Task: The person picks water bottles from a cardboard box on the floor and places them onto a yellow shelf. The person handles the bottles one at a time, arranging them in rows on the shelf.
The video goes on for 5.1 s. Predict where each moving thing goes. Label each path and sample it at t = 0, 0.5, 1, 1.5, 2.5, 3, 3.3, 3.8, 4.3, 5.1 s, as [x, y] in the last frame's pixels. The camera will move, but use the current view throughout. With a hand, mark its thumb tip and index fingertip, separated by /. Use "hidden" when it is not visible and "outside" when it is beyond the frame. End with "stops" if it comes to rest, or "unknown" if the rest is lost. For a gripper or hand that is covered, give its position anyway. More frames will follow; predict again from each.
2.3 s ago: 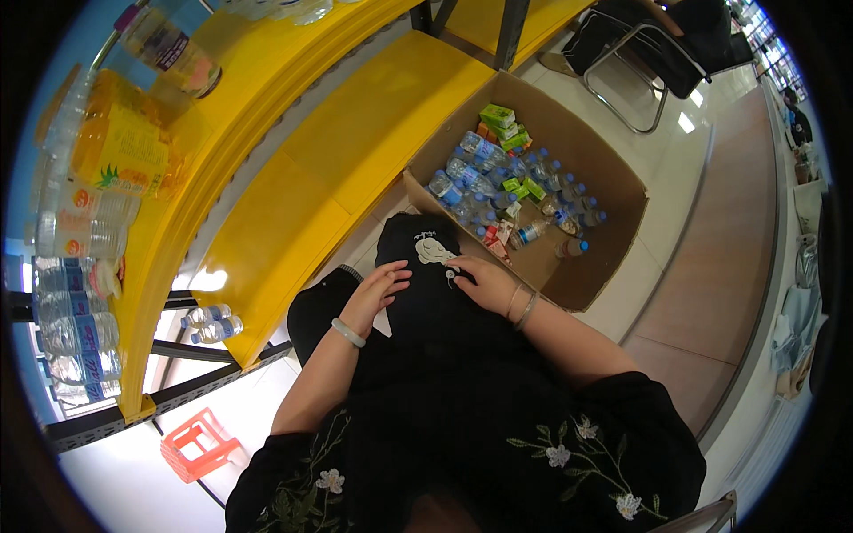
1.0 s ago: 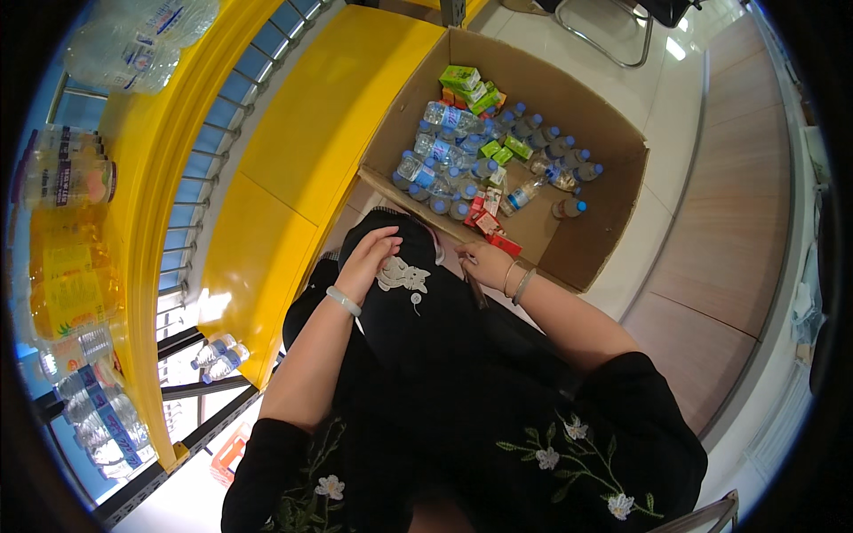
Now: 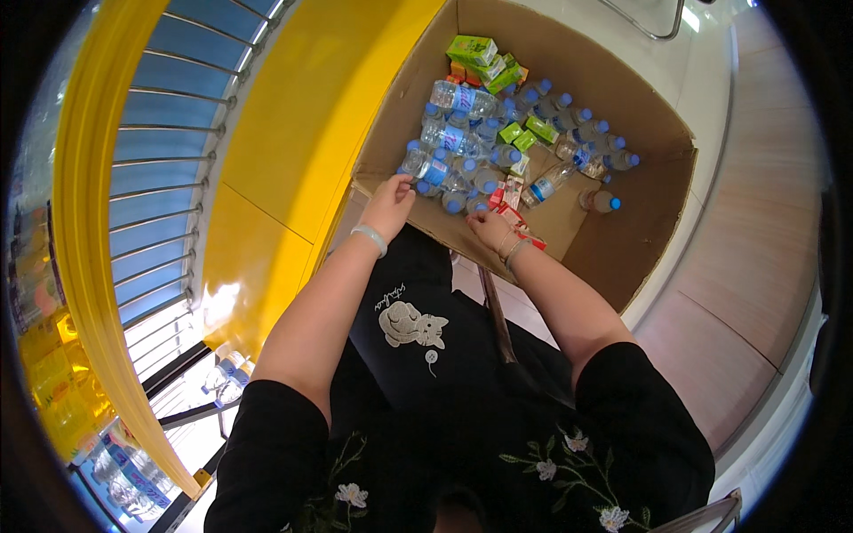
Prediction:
clear water bottle with light blue and purple label: [432, 169] [432, 169] [438, 175] [438, 177] [430, 178] [429, 178] [426, 174] [387, 187] [325, 235] [259, 377]
left hand: [411, 194]/[408, 181] [414, 180]/[409, 167] [415, 173]/[406, 160] [420, 177]/[414, 157] [399, 178]/[399, 163] [397, 184]/[398, 163] [389, 187]/[392, 159] [338, 239]/[339, 192] [293, 316]/[273, 273] [231, 410]/[228, 392]
right hand: [468, 221]/[468, 221] [463, 206]/[466, 207] [465, 200]/[470, 191] [459, 201]/[469, 186] [452, 199]/[463, 188] [449, 205]/[462, 187] [443, 208]/[462, 184] [419, 212]/[439, 173] [374, 232]/[388, 181] [299, 342]/[283, 310]

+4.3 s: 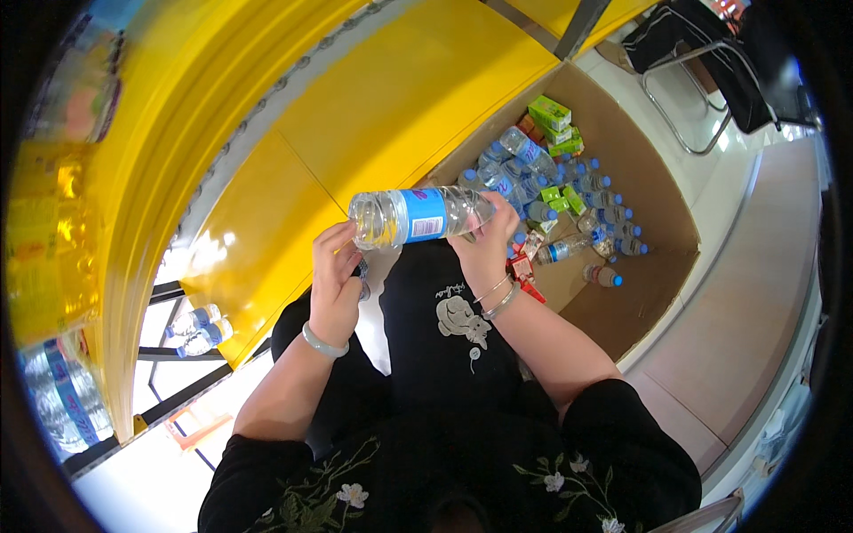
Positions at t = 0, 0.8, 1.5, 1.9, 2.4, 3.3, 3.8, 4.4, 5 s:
clear water bottle with light blue and purple label: [421, 216] [299, 355] [290, 443] [284, 465] [275, 453] [246, 464] [237, 466] [236, 467] [244, 449]
left hand: [351, 283]/[355, 231] [243, 363]/[246, 341] [270, 414]/[298, 401] [284, 447]/[317, 427] [283, 433]/[299, 411] [268, 445]/[276, 420] [268, 446]/[268, 421] [265, 449]/[264, 424] [258, 440]/[269, 414]
right hand: [448, 232]/[483, 193] [372, 307]/[402, 264] [314, 379]/[306, 379] [295, 397]/[273, 404] [290, 399]/[248, 396] [233, 440]/[192, 389] [225, 452]/[182, 407] [223, 449]/[181, 417] [218, 422]/[192, 386]

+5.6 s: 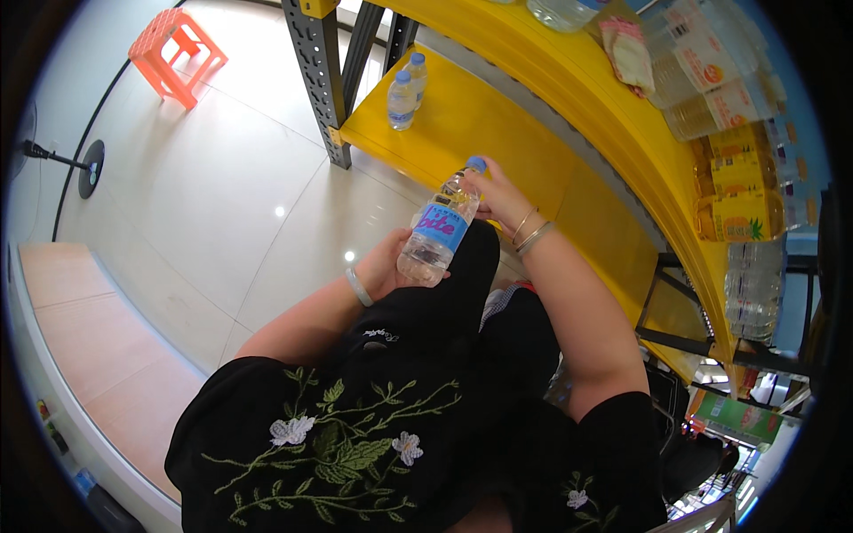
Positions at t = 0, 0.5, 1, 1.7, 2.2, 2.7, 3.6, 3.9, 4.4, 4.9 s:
clear water bottle with light blue and purple label: [441, 228] [437, 209] [438, 187] [433, 162] [417, 147] [417, 143] [405, 133] [393, 123] stops
left hand: [410, 229]/[440, 241] [406, 219]/[429, 222] [399, 200]/[416, 202] [410, 173]/[426, 179] [397, 153]/[408, 159] [394, 150]/[406, 153] [384, 132]/[399, 134] [373, 123]/[389, 123] [382, 134]/[389, 139] [404, 146]/[380, 123]
right hand: [467, 173]/[472, 163] [453, 165]/[463, 158] [449, 158]/[469, 139] [435, 152]/[448, 121] [427, 160]/[423, 116] [430, 167]/[426, 121] [417, 155]/[405, 117] [416, 141]/[404, 107] [428, 96]/[427, 63] [422, 98]/[396, 70]

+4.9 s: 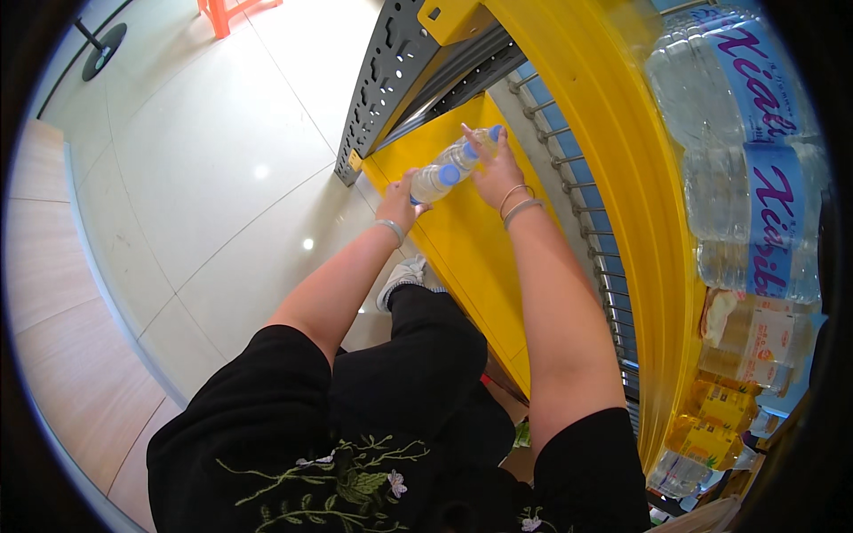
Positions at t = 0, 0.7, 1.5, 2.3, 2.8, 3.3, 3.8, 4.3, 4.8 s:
clear water bottle with light blue and purple label: [432, 183] [443, 171] [457, 159] [452, 170] [442, 176] [453, 170] [455, 166] [470, 155] [460, 162]
clear water bottle with blue cap: [458, 159] [473, 158] [485, 152] [486, 152] [479, 157] [478, 150] [476, 144] stops
clear water bottle with blue cap: [484, 141] [495, 140] [507, 135] stops
left hand: [428, 210]/[414, 173] [439, 197]/[424, 163] [451, 184]/[436, 151] [445, 196]/[432, 164] [441, 199]/[424, 167] [448, 195]/[432, 163] [452, 193]/[432, 155] [487, 177]/[474, 125] [467, 188]/[455, 136]
right hand: [476, 173]/[465, 128] [488, 157]/[483, 131] [502, 147]/[497, 125] [501, 148]/[500, 128] [496, 152]/[499, 138] [497, 149]/[495, 131] [493, 154]/[488, 120] [502, 155]/[497, 124] [485, 160]/[491, 120]

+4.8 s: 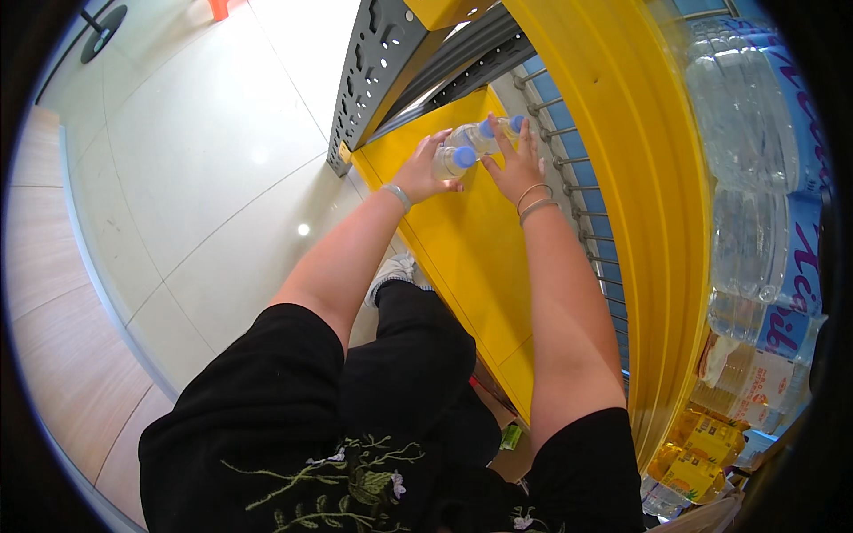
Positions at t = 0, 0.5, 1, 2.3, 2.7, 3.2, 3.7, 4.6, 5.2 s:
clear water bottle with blue cap: [504, 129] [506, 132] [513, 130] [520, 128] [520, 127] [499, 147] stops
left hand: [459, 188]/[450, 131] [437, 189]/[429, 154] [442, 181]/[436, 151] [453, 183]/[432, 138] [453, 185]/[429, 141] [448, 200]/[418, 157] [445, 273]/[428, 235] [450, 366]/[457, 345] [403, 366]/[409, 353]
right hand: [480, 159]/[489, 116] [486, 160]/[492, 118] [495, 155]/[503, 116] [505, 147]/[509, 109] [504, 152]/[507, 115] [500, 181]/[507, 140] [473, 287]/[487, 252] [467, 420]/[487, 398] [452, 472]/[473, 460]

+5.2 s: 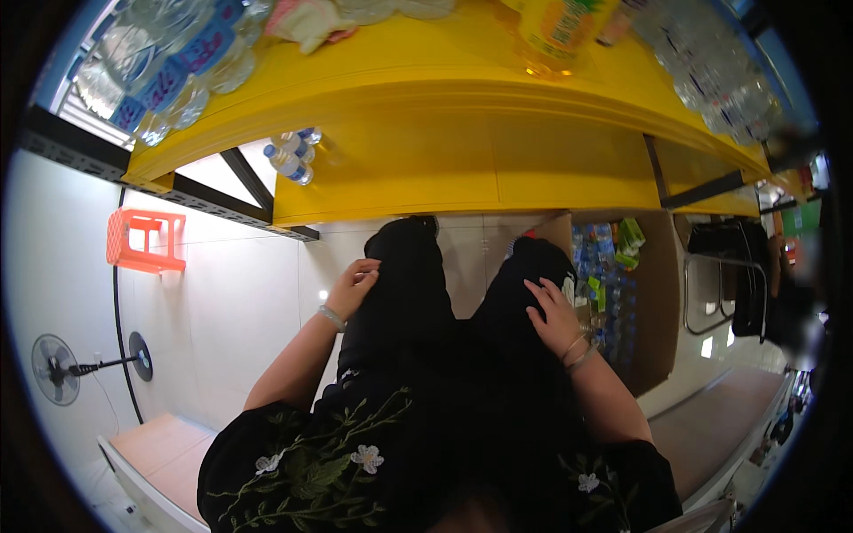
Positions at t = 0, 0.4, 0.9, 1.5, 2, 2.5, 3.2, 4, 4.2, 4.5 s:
left hand: [375, 275]/[377, 264] [327, 358]/[330, 350] [327, 378]/[326, 373] [349, 341]/[349, 337] [365, 313]/[364, 311] [363, 315]/[363, 314] [353, 338]/[354, 337] [332, 363]/[333, 362] [326, 366]/[327, 367] [308, 377]/[309, 378]
right hand: [529, 311]/[529, 283] [561, 355]/[572, 330] [559, 398]/[577, 374] [558, 400]/[578, 373] [550, 409]/[572, 380] [527, 431]/[553, 402] [519, 444]/[536, 419] [533, 404]/[532, 399] [521, 384]/[517, 391] [506, 409]/[510, 410]

